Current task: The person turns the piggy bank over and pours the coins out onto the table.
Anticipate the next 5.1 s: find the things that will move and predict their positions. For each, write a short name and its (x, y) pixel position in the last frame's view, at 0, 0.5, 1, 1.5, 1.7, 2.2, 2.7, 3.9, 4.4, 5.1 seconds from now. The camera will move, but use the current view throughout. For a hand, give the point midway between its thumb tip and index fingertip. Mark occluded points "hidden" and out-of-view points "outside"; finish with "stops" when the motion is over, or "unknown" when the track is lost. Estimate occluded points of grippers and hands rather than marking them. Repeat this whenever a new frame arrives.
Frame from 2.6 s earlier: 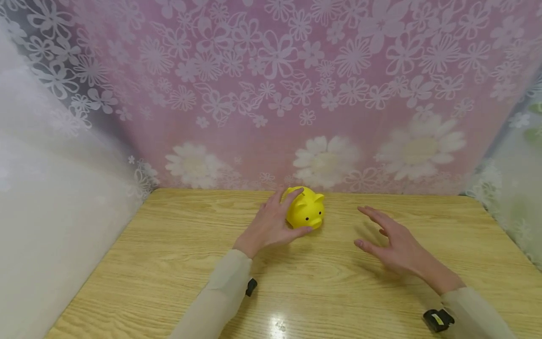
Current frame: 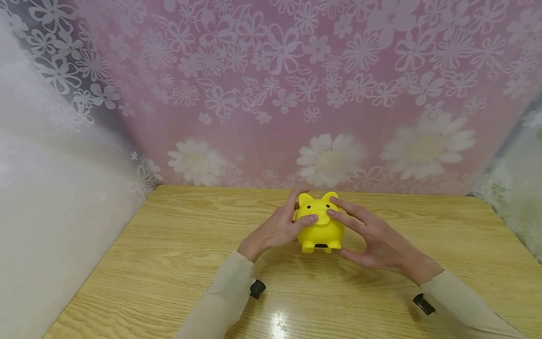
yellow piggy bank: (319, 223) (326, 225) (324, 232) (318, 225) (317, 223) (317, 220) (317, 219) (310, 216) stops
round black plug: (321, 246) (325, 239) (324, 240) (320, 231) (318, 229) (319, 227) (321, 226) (316, 223) stops
left hand: (320, 202) (328, 212) (325, 210) (319, 202) (318, 201) (320, 199) (320, 198) (313, 197) stops
right hand: (338, 230) (345, 221) (341, 220) (340, 218) (334, 228) (327, 230) stops

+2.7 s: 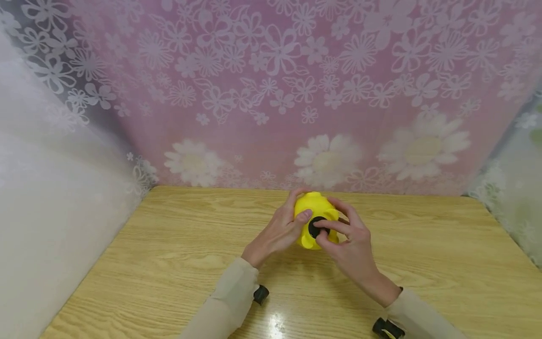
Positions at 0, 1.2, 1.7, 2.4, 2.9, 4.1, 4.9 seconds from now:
yellow piggy bank: (315, 219) (308, 216) (308, 212) (308, 214) (307, 211) (308, 216) (306, 216)

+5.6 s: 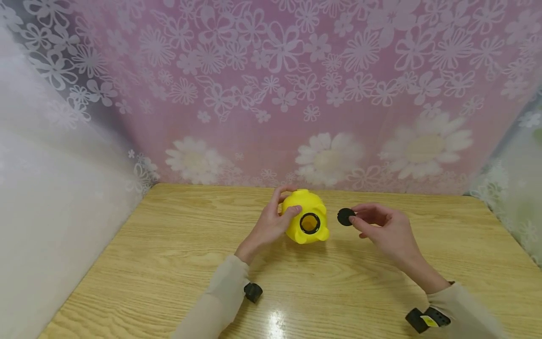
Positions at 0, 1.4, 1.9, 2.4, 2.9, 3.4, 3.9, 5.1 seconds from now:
yellow piggy bank: (305, 217) (306, 224) (306, 224) (314, 226) (318, 227) (321, 215) (316, 214) (322, 221)
round black plug: (346, 217) (389, 223) stops
left hand: (305, 197) (305, 203) (306, 203) (314, 206) (315, 204) (316, 197) (317, 199) (321, 223)
right hand: (356, 215) (396, 221) (387, 216) (348, 208) (341, 216) (347, 224) (344, 216) (338, 225)

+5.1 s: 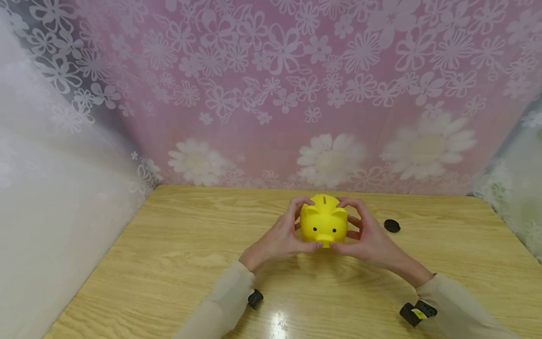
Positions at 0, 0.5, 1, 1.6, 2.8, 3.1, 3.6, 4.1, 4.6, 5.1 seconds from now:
yellow piggy bank: (324, 221) (322, 207) (322, 210) (320, 214) (318, 220) (318, 221) (320, 204) stops
left hand: (322, 224) (316, 224) (317, 227) (320, 205) (317, 204) (317, 206) (317, 219) stops
right hand: (340, 226) (336, 227) (337, 227) (337, 208) (334, 206) (333, 207) (334, 218) stops

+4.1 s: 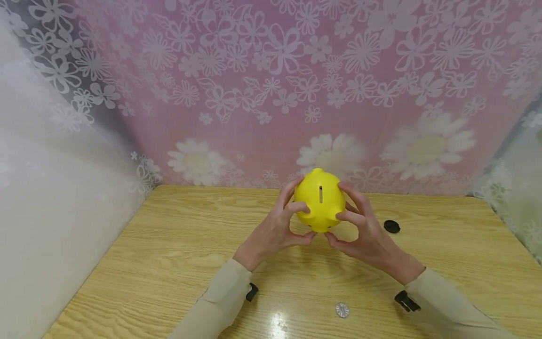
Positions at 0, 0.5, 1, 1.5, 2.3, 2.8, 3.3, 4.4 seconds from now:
yellow piggy bank: (320, 201) (319, 201) (320, 204) (317, 211) (317, 220) (315, 225) (315, 224) (314, 201)
left hand: (316, 221) (316, 221) (317, 219) (316, 196) (313, 196) (312, 201) (313, 201) (311, 218)
right hand: (338, 224) (337, 224) (338, 221) (334, 200) (333, 201) (331, 205) (331, 205) (332, 220)

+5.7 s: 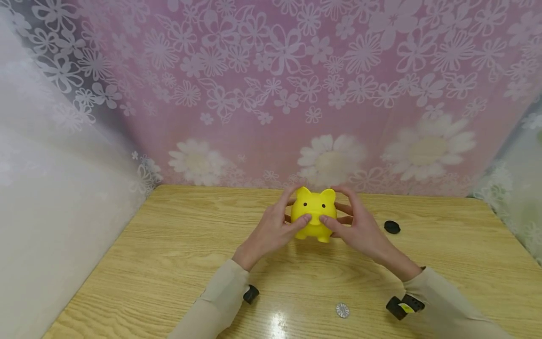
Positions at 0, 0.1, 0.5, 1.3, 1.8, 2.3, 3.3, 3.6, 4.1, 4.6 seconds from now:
yellow piggy bank: (313, 214) (314, 217) (314, 220) (316, 223) (315, 223) (316, 213) (319, 196) (319, 197) (318, 200) (316, 206)
silver coin: hidden hidden (314, 243) (311, 268) stops
left hand: (313, 199) (313, 199) (312, 200) (313, 204) (313, 204) (315, 201) (315, 217) (315, 217) (313, 213) (314, 202)
right hand: (331, 203) (331, 203) (331, 202) (332, 206) (331, 205) (332, 204) (339, 219) (339, 219) (338, 213) (335, 206)

